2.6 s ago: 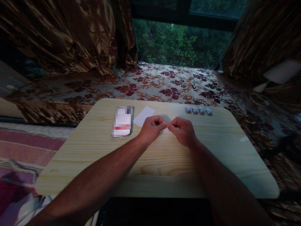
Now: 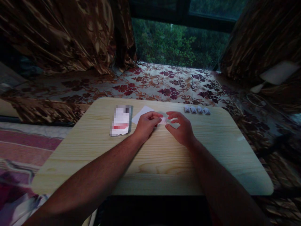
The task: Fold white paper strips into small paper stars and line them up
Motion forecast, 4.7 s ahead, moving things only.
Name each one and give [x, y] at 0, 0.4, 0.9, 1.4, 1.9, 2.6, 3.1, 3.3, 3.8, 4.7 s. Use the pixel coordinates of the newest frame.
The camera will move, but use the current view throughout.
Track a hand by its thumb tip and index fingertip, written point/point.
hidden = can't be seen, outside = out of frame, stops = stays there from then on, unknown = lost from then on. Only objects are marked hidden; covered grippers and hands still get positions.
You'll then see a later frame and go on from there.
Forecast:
small folded white paper star: [163, 121] [163, 121] [163, 121] [187, 109] [217, 111] [214, 109] stops
left hand: [162, 120]/[162, 117] [163, 119]/[163, 117] [161, 116]/[162, 112] [166, 126]/[169, 123] [169, 126]/[171, 127] stops
right hand: [168, 125]/[169, 119] [168, 125]/[167, 123] [168, 125]/[168, 120] [188, 110]/[191, 108] [219, 111]/[220, 110] [216, 111]/[217, 111] [217, 112]/[218, 112] [217, 114]/[218, 113] [211, 113]/[212, 110] [212, 112]/[215, 109]

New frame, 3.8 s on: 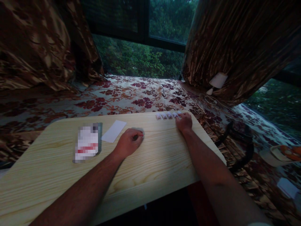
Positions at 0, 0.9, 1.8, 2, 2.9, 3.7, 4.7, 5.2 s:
white paper strip: [114, 131] [114, 131] [114, 131] [114, 131] [114, 131] [123, 128] [125, 128] [126, 128]
left hand: [142, 137]/[144, 137] [142, 136]/[144, 137] [142, 136]/[144, 136] [142, 136]/[144, 136] [130, 132]/[132, 128] [123, 132]/[121, 130] [127, 132]/[122, 131] [123, 131]/[121, 134]
right hand: [178, 117]/[178, 114] [178, 116]/[180, 114] [182, 116]/[184, 116] [182, 117]/[184, 116] [154, 129]/[152, 127] stops

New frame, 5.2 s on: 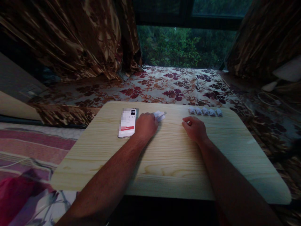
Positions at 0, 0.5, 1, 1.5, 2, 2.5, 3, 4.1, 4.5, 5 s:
white paper strip: [159, 116] [159, 116] [159, 116] [155, 113] [156, 110] [167, 119] [169, 120] [171, 129] stops
left hand: [156, 118]/[153, 121] [156, 118]/[154, 121] [156, 118]/[154, 120] [154, 117]/[152, 119] [152, 111]/[152, 113] [162, 114]/[162, 114] [162, 113]/[164, 119] [164, 119]/[161, 115] [167, 120]/[165, 122] [168, 121]/[166, 123]
right hand: [185, 122]/[184, 121] [185, 122]/[184, 121] [185, 122]/[183, 120] [184, 122]/[183, 121] [185, 122]/[184, 121] [189, 120]/[184, 117] [176, 114]/[178, 123] [175, 123]/[179, 130] [181, 116]/[179, 127] [179, 122]/[177, 120]

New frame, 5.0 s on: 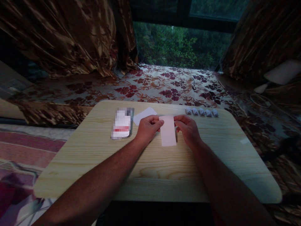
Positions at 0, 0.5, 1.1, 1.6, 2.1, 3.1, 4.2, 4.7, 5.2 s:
left hand: [164, 121]/[162, 123] [164, 121]/[163, 119] [165, 121]/[163, 117] [164, 120]/[164, 117] [169, 126]/[166, 123] stops
right hand: [175, 123]/[174, 120] [172, 122]/[170, 123] [167, 127]/[167, 125] [167, 128]/[167, 125] [169, 126]/[172, 124] [169, 127]/[172, 123] [170, 123]/[172, 124] [171, 123]/[174, 126] [171, 123]/[175, 127]

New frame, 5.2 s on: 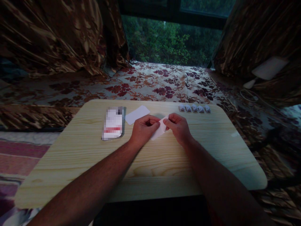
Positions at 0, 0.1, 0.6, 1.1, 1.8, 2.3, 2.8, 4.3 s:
left hand: [160, 124]/[160, 122] [160, 124]/[159, 122] [160, 124]/[160, 121] [160, 124]/[160, 121] [160, 125]/[160, 122] [161, 124]/[161, 122] [162, 126]/[161, 120] [160, 125]/[158, 129]

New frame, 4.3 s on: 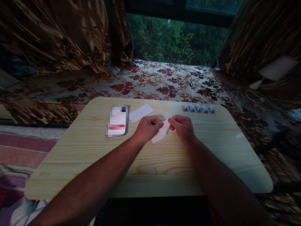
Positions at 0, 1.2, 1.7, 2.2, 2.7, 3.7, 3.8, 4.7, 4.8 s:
white paper strip: [161, 131] [160, 130] [160, 130] [160, 129] [158, 126] [157, 125] [157, 125] [160, 130] [158, 134]
left hand: [164, 124]/[161, 127] [162, 122]/[160, 126] [162, 122]/[160, 126] [161, 120]/[159, 124] [159, 118]/[157, 122] [156, 116]/[155, 120] [156, 116]/[155, 120] [161, 119]/[162, 119] [162, 119]/[163, 117]
right hand: [169, 119]/[170, 127] [167, 119]/[167, 124] [167, 120]/[168, 125] [164, 122]/[166, 127] [163, 123]/[164, 130] [163, 126]/[164, 132] [163, 126]/[164, 131] [166, 123]/[167, 129] [164, 125]/[166, 132]

